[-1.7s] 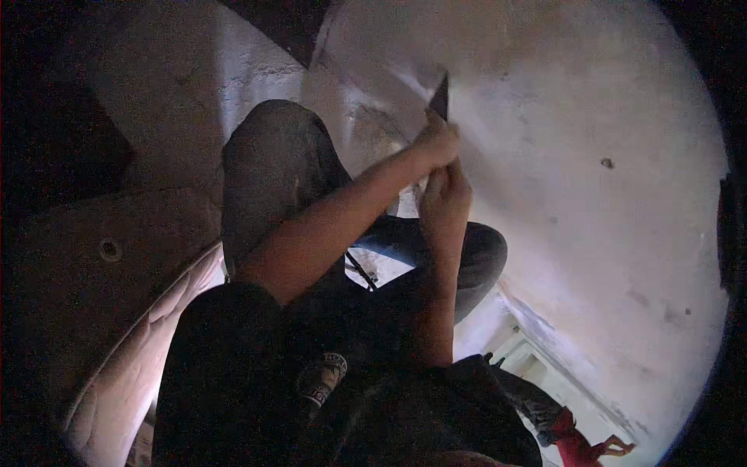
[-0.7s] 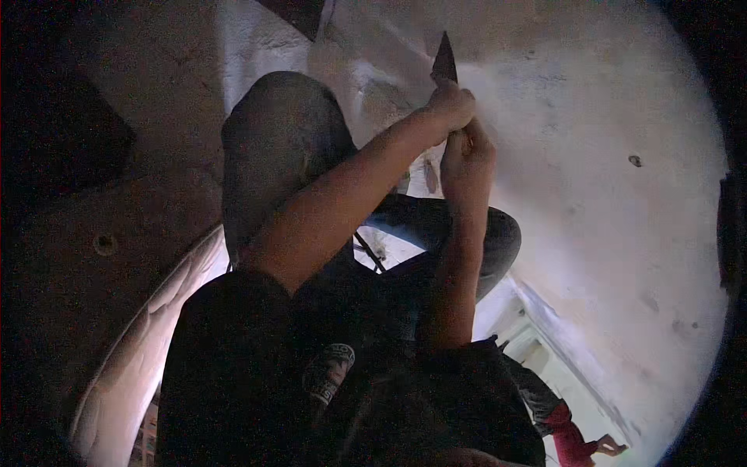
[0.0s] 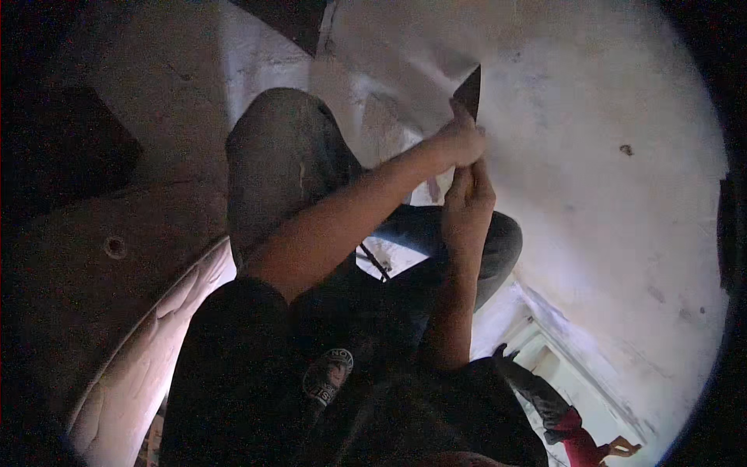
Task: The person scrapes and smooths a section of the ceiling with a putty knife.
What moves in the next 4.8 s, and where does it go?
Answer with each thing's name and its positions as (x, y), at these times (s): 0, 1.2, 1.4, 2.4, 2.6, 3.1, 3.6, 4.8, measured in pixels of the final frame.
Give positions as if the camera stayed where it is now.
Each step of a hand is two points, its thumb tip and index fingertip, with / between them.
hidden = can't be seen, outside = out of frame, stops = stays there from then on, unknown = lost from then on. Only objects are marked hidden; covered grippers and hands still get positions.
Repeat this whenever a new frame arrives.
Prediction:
putty knife with wooden handle: (470, 107) (466, 110) (466, 107) (449, 92) (464, 100) (470, 103) (465, 105) (458, 99)
left hand: (486, 144)/(468, 119) (481, 149)/(465, 101) (483, 132)/(443, 97) (480, 119)/(442, 90) (476, 117)/(460, 104) (484, 122)/(453, 92) (473, 116)/(459, 100) (468, 112)/(466, 114)

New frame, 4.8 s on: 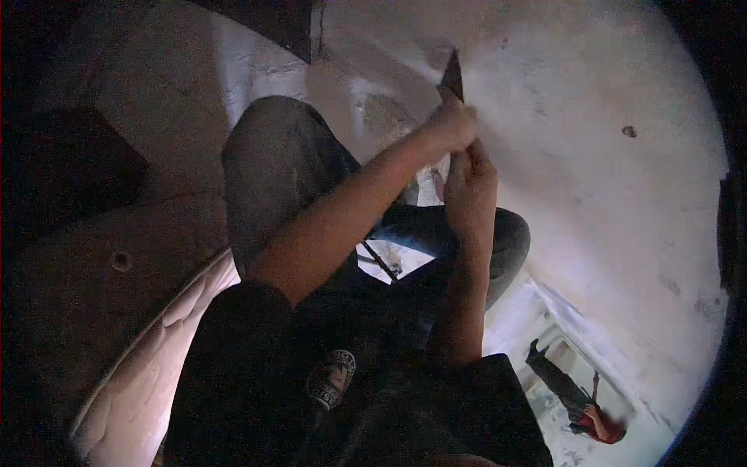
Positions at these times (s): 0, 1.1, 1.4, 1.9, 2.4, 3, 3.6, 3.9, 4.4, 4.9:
putty knife with wooden handle: (455, 93) (446, 99) (431, 182) (411, 180) (406, 177) (410, 183) (412, 185) (413, 185) (404, 177) (407, 180)
left hand: (466, 106)/(466, 108) (470, 84)/(423, 69) (463, 90)/(408, 44) (430, 112)/(410, 74) (423, 59)/(392, 34) (416, 98)/(419, 56) (385, 96)/(415, 61) (376, 103)/(397, 63) (459, 79)/(489, 45) (395, 74)/(438, 29)
right hand: (459, 149)/(454, 136) (462, 155)/(463, 137) (447, 201)/(444, 198) (422, 193)/(422, 195) (410, 191)/(416, 191) (412, 199)/(419, 200) (420, 198)/(419, 199) (418, 201)/(415, 197) (410, 194)/(408, 185) (412, 200)/(408, 191)

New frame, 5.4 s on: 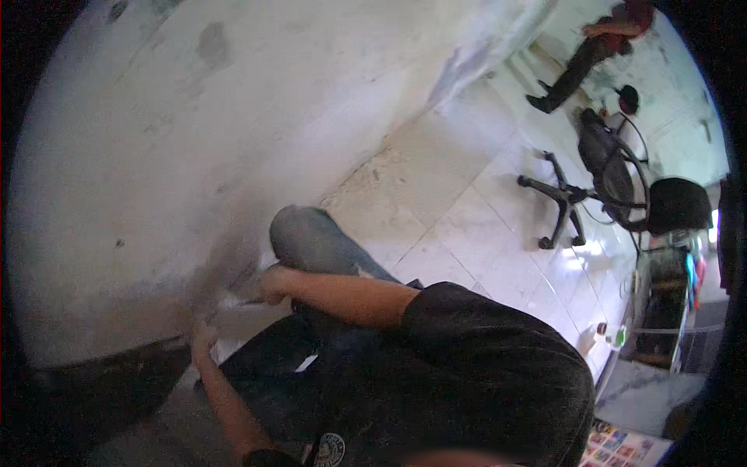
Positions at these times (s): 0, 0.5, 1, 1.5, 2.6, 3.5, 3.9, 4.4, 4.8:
putty knife with wooden handle: (259, 300) (233, 282) (206, 275) (200, 279) (196, 275) (188, 277) (193, 274) (196, 281) (191, 276)
left hand: (215, 318)/(197, 304) (242, 276)/(219, 289) (224, 261)/(203, 276) (205, 267)/(196, 273) (206, 265)/(199, 273) (198, 255)/(191, 271) (204, 248)/(194, 268) (205, 253)/(193, 272) (208, 247)/(193, 271)
right hand: (273, 297)/(264, 291) (248, 284)/(255, 277) (228, 282)/(222, 274) (227, 286)/(213, 276) (230, 293)/(224, 283) (218, 296)/(217, 289) (223, 292)/(222, 285) (228, 295)/(232, 284) (228, 298)/(226, 284)

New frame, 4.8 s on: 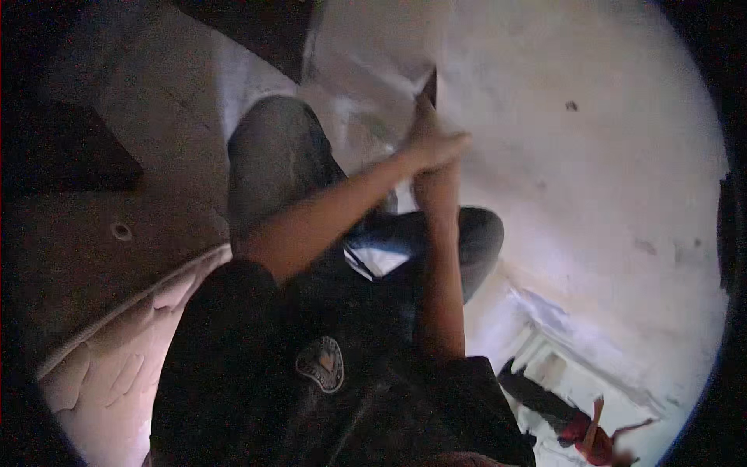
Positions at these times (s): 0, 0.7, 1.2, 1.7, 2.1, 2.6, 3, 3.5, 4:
putty knife with wooden handle: (430, 100) (425, 101) (427, 109) (428, 102) (419, 84) (428, 93) (433, 95) (429, 94) (425, 87)
left hand: (467, 135)/(419, 93) (449, 101)/(447, 118) (457, 114)/(459, 125) (466, 112)/(438, 102) (485, 122)/(416, 61) (480, 150)/(424, 78) (480, 162)/(429, 91) (477, 151)/(425, 88) (476, 149)/(425, 78)
right hand: (415, 156)/(424, 150) (433, 145)/(439, 125) (436, 141)/(437, 133) (443, 146)/(449, 141) (436, 139)/(445, 124) (435, 151)/(437, 147) (428, 170)/(431, 165) (433, 165)/(433, 170) (426, 160)/(429, 168)

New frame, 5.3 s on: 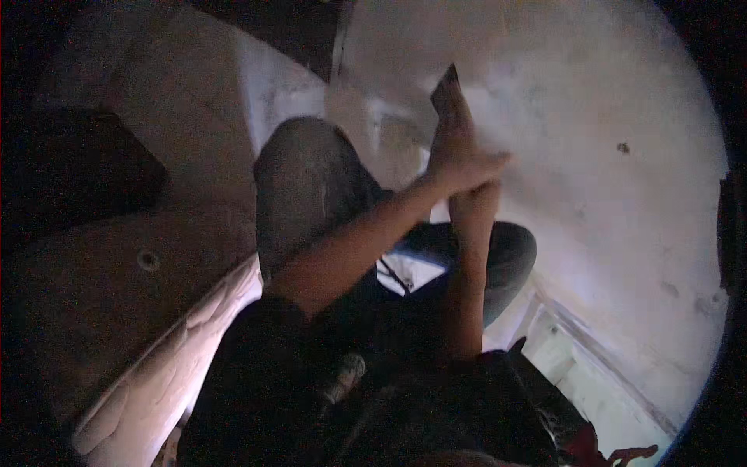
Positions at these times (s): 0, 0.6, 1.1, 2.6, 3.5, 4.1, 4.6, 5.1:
putty knife with wooden handle: (449, 98) (450, 91) (451, 83) (419, 196) (417, 187) (433, 148) (455, 133) (468, 134)
left hand: (506, 164)/(455, 84) (511, 157)/(459, 73) (516, 158)/(460, 72) (437, 124)/(423, 89) (430, 127)/(430, 106) (417, 158)/(430, 135) (447, 141)/(461, 130) (455, 140)/(484, 139)
right hand: (455, 175)/(458, 180) (455, 175)/(456, 178) (460, 166)/(462, 170) (426, 199)/(432, 199) (421, 187)/(426, 188) (445, 170)/(447, 164) (469, 161)/(473, 148) (480, 170)/(487, 162)

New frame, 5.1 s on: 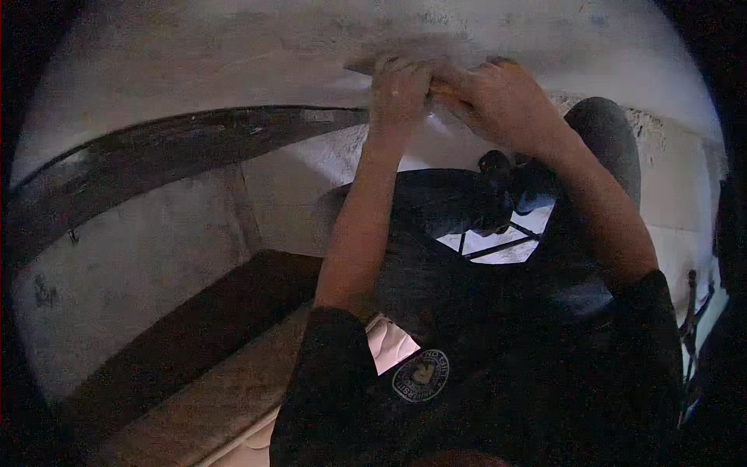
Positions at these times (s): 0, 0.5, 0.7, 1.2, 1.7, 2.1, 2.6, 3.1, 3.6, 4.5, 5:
putty knife with wooden handle: (414, 82) (409, 91) (403, 81) (404, 81) (404, 85) (401, 84) (423, 81) (442, 77) (471, 73) (476, 55) (499, 53)
left hand: (430, 89)/(442, 60) (422, 100)/(434, 66) (421, 90)/(434, 61) (427, 99)/(440, 70) (430, 103)/(446, 73) (428, 105)/(439, 73) (451, 98)/(452, 78) (483, 101)/(479, 91) (486, 92)/(480, 63) (477, 79)/(471, 41) (482, 76)/(465, 27)
right hand: (447, 101)/(451, 83) (430, 113)/(431, 88) (434, 112)/(433, 88) (430, 111)/(428, 87) (432, 116)/(430, 89) (429, 115)/(428, 95) (451, 104)/(452, 86) (445, 79)/(462, 101) (438, 166)/(469, 163) (472, 134)/(507, 139) (605, 62)/(592, 95)

